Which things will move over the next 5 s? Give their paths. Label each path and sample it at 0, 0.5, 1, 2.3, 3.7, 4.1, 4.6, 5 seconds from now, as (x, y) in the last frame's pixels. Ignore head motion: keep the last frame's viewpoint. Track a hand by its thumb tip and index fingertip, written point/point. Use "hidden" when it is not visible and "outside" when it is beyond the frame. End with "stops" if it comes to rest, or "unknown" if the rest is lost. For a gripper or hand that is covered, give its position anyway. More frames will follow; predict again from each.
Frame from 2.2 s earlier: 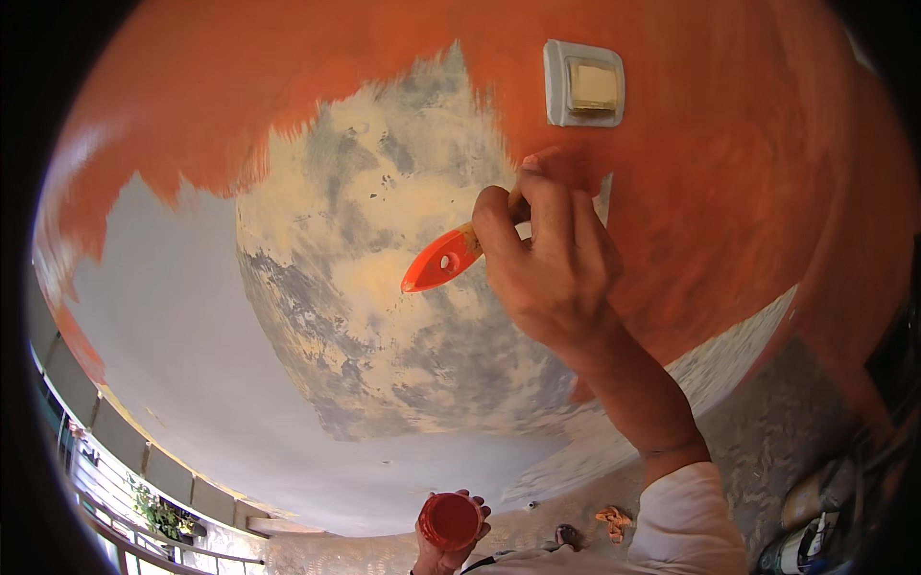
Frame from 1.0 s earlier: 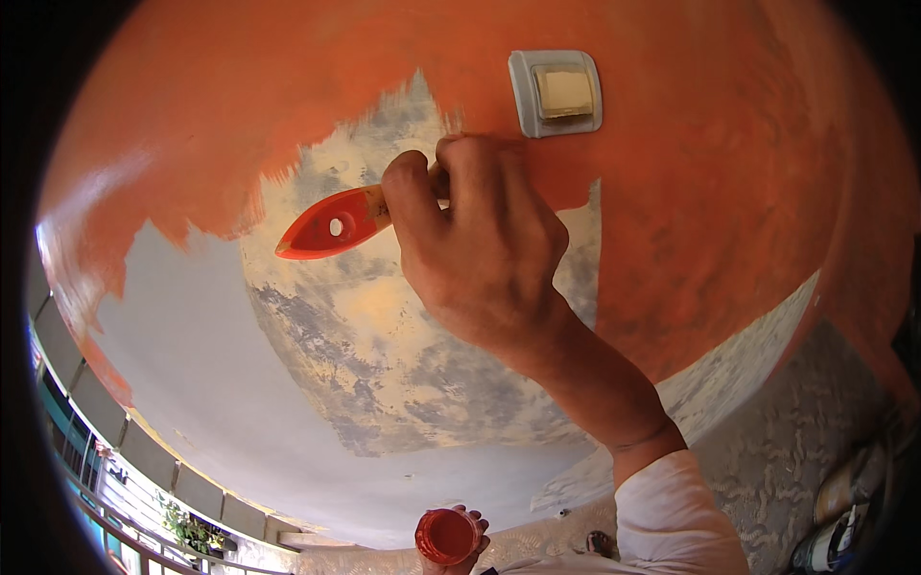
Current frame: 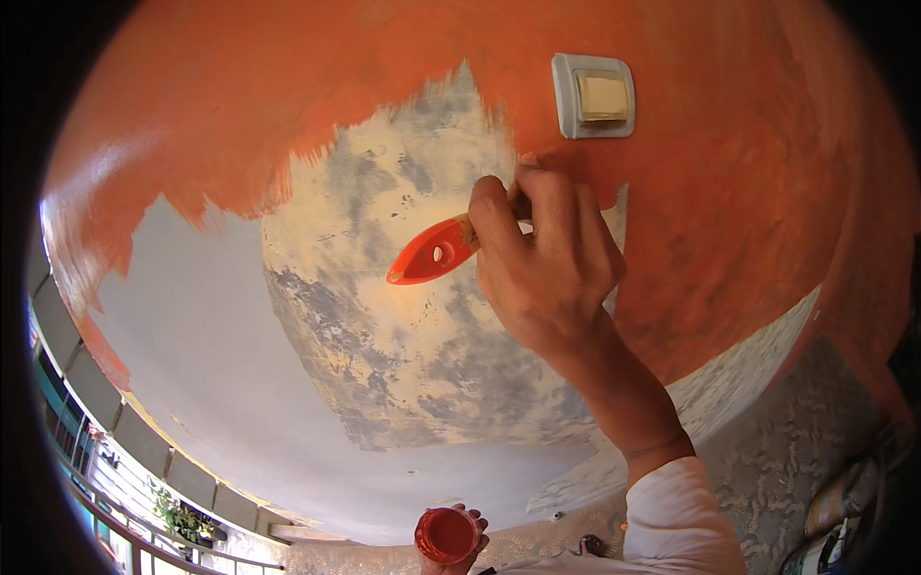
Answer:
paintbrush with orange handle: (479, 227) (448, 196) (439, 283) (605, 413) (624, 514) (608, 518) (639, 497) (647, 473)
small cup of orange paint: (446, 535) (437, 532) (438, 532) (582, 561) (595, 527) (591, 523) (593, 516) (597, 503)
left hand: (431, 516)/(458, 506) (425, 520)/(454, 503) (426, 520)/(455, 502) (545, 553)/(575, 532) (549, 534)/(573, 512) (551, 528)/(576, 505) (557, 520)/(578, 498) (562, 507)/(583, 485)
right hand: (519, 204)/(501, 200) (486, 178)/(481, 177) (464, 254)/(440, 247) (609, 407)/(606, 408) (622, 521)/(619, 512) (606, 528)/(600, 515) (631, 508)/(624, 500) (638, 481)/(637, 473)

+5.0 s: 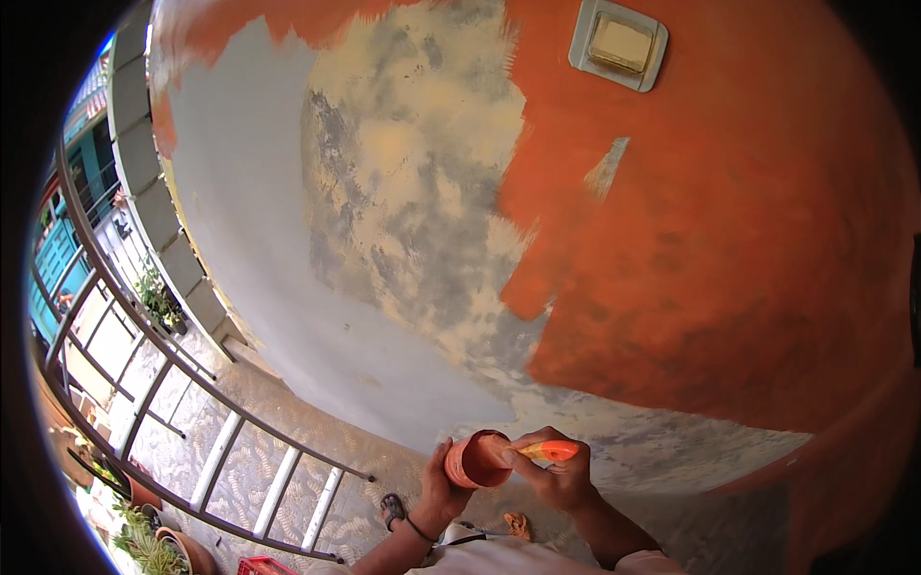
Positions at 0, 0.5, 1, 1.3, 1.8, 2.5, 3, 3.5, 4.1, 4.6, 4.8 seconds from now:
paintbrush with orange handle: (524, 453) (550, 412) (640, 234) (552, 341) (761, 170) (547, 266) (500, 358) (519, 266) (533, 138) (490, 430) (523, 376)
small cup of orange paint: (478, 460) (488, 441) (499, 454) (484, 460) (471, 469) (454, 476) (432, 486) (419, 495) (412, 496) (394, 500) (403, 497)
left hand: (445, 440)/(477, 436) (457, 421)/(485, 412) (469, 430)/(495, 425) (452, 438)/(478, 434) (438, 449)/(465, 444) (417, 452)/(444, 449) (394, 466)/(421, 459) (380, 478)/(407, 469) (378, 482)/(404, 471) (365, 481)/(395, 470) (374, 478)/(404, 469)
right hand: (510, 455)/(514, 445) (566, 400)/(565, 402) (629, 238)/(626, 236) (551, 344)/(549, 343) (748, 155)/(757, 147) (552, 263)/(547, 268) (505, 354)/(497, 355) (526, 265)/(512, 263) (513, 134)/(499, 130) (493, 426)/(493, 428) (531, 375)/(519, 374)

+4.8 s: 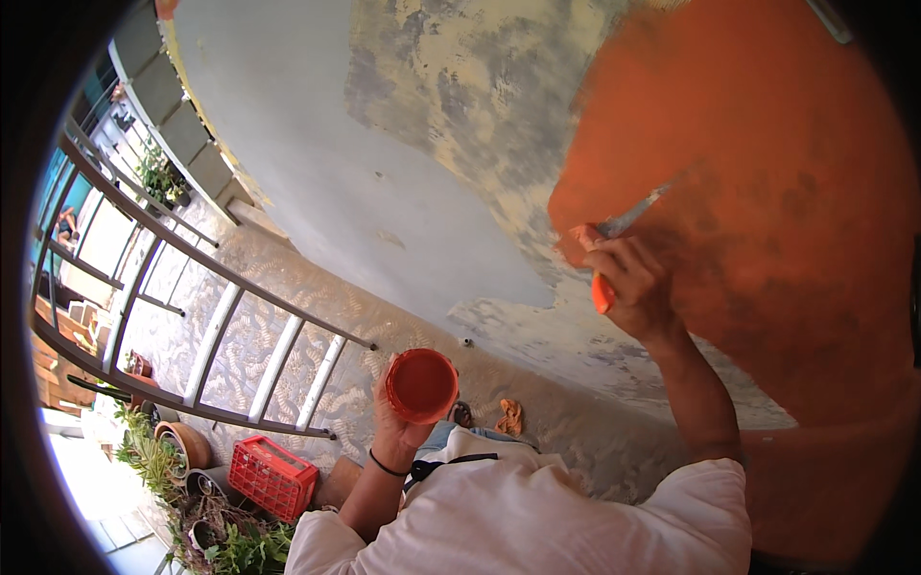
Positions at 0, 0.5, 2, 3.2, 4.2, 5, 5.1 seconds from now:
paintbrush with orange handle: (594, 264) (661, 221) (615, 172) (611, 64) (587, 157) outside hidden
small cup of orange paint: (422, 385) (430, 388) (404, 349) (338, 306) (362, 309) (334, 305) (330, 303)
left hand: (391, 362)/(426, 351) (402, 362)/(438, 354) (387, 329)/(422, 329) (326, 273)/(360, 282) (347, 277)/(382, 283) (319, 273)/(353, 278) (315, 269)/(346, 274)
right hand: (602, 265)/(592, 261) (662, 227)/(658, 218) (602, 183)/(615, 182) (593, 69)/(599, 61) (602, 153)/(585, 148) outside unknown

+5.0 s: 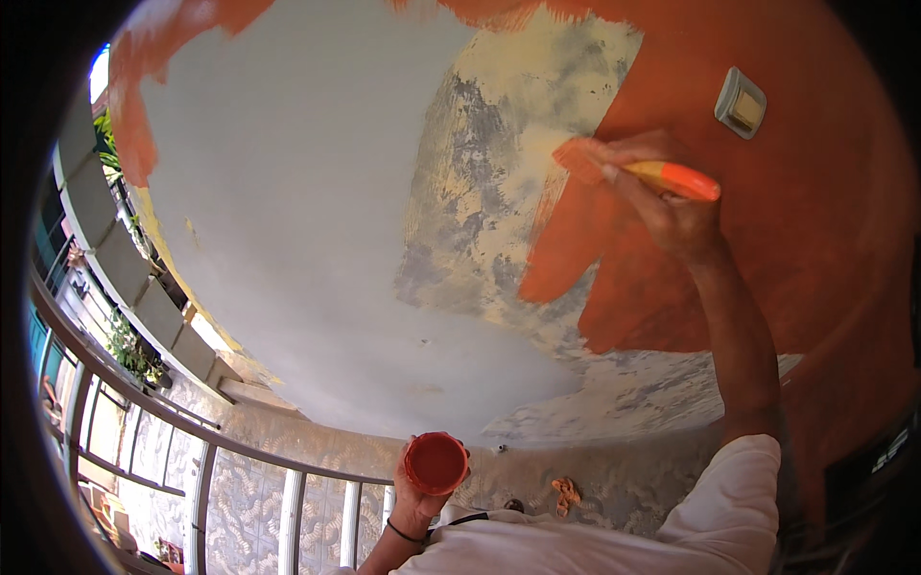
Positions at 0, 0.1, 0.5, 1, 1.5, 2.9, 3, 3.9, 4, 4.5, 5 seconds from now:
paintbrush with orange handle: (630, 168) (679, 90) (496, 277) (510, 293) (563, 208) (589, 148) (669, 69) (712, 15) (632, 96) (765, 25) (728, 58)
small cup of orange paint: (435, 463) (429, 462) (411, 468) (393, 466) (397, 459) (406, 464) (404, 465) (390, 457) (399, 455) (404, 462) (408, 454)
left hand: (408, 441)/(442, 436) (401, 439)/(433, 434) (381, 444)/(412, 439) (366, 443)/(396, 439) (374, 436)/(404, 431) (375, 440)/(409, 437) (376, 441)/(408, 436) (363, 436)/(392, 430) (373, 433)/(402, 428) (383, 439)/(412, 435) (385, 434)/(414, 431)
right hand: (612, 168)/(618, 163) (641, 82)/(646, 76) (485, 285)/(487, 286) (509, 296)/(509, 289) (551, 220)/(556, 209) (571, 154)/(571, 143) (635, 73)/(639, 64) (689, 7)/outside (643, 87)/(631, 80) (741, 8)/(744, 3) (700, 53)/(706, 52)

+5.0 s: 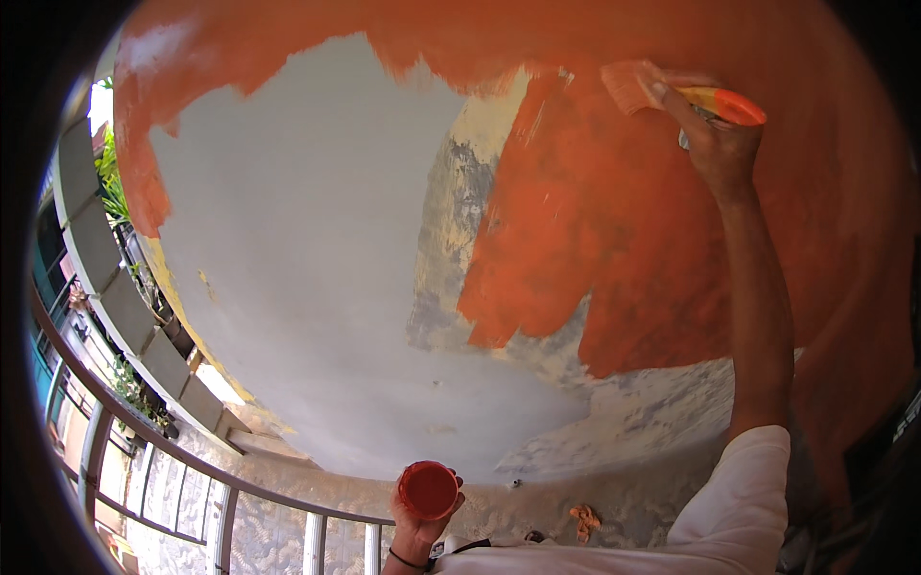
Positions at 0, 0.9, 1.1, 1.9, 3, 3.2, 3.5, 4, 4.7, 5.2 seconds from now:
paintbrush with orange handle: (681, 95) (655, 228) (493, 325) (554, 110) (516, 188) (552, 139) (583, 140) (514, 176) (467, 166) (501, 112)
small cup of orange paint: (427, 490) (416, 498) (422, 496) (413, 495) (416, 488) (411, 489) (411, 489) (396, 491) (390, 486) (382, 487)
left hand: (404, 473)/(432, 468) (390, 481)/(419, 473) (396, 476)/(427, 470) (386, 474)/(415, 468) (392, 469)/(421, 462) (387, 474)/(415, 465) (385, 473)/(413, 465) (370, 474)/(398, 466) (367, 468)/(393, 462) (358, 471)/(382, 462)
right hand: (656, 95)/(661, 94) (636, 211)/(634, 207) (499, 306)/(495, 304) (536, 114)/(536, 110) (509, 193)/(508, 186) (538, 142)/(538, 134) (560, 138)/(577, 122) (487, 174)/(504, 167) (455, 167)/(461, 159) (484, 93)/(495, 100)

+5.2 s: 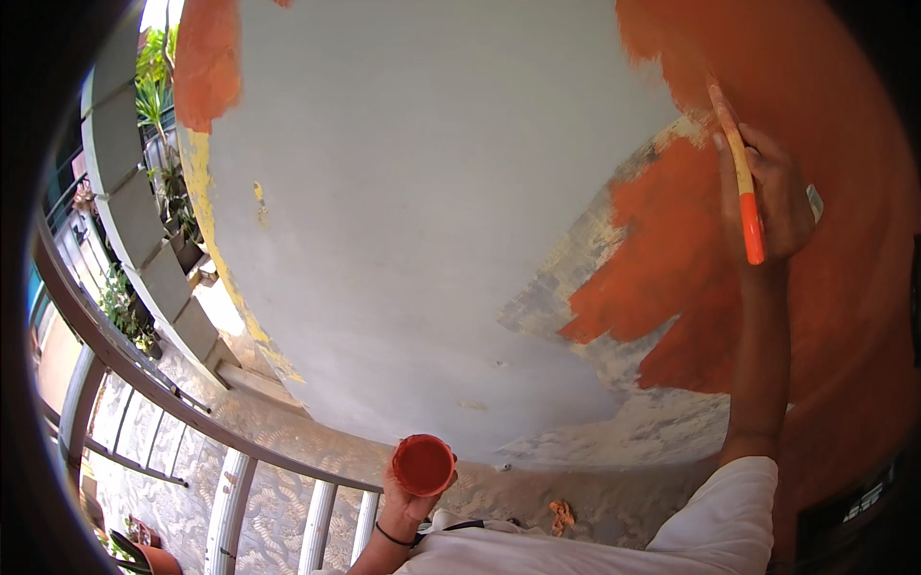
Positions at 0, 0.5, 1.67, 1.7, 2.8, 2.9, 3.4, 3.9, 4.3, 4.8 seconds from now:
paintbrush with orange handle: (738, 161) (631, 257) (709, 191) (731, 169) (559, 316) (524, 349) (613, 302) (666, 259) (568, 307) (675, 241)
small cup of orange paint: (423, 466) (428, 462) (419, 479) (419, 479) (421, 477) (415, 480) (419, 488) (415, 491) (417, 489) (430, 490)
left hand: (399, 445)/(428, 439) (404, 443)/(435, 437) (395, 455)/(425, 453) (395, 455)/(425, 453) (400, 456)/(428, 452) (395, 457)/(423, 454) (399, 466)/(429, 463) (389, 466)/(422, 461) (392, 467)/(424, 462) (406, 465)/(440, 461)
right hand: (727, 135)/(740, 149) (619, 257)/(620, 244) (690, 192)/(688, 184) (717, 162)/(714, 152) (555, 315)/(566, 325) (522, 348)/(528, 355) (600, 285)/(602, 289) (658, 239)/(658, 244) (564, 304)/(564, 310) (650, 231)/(658, 234)

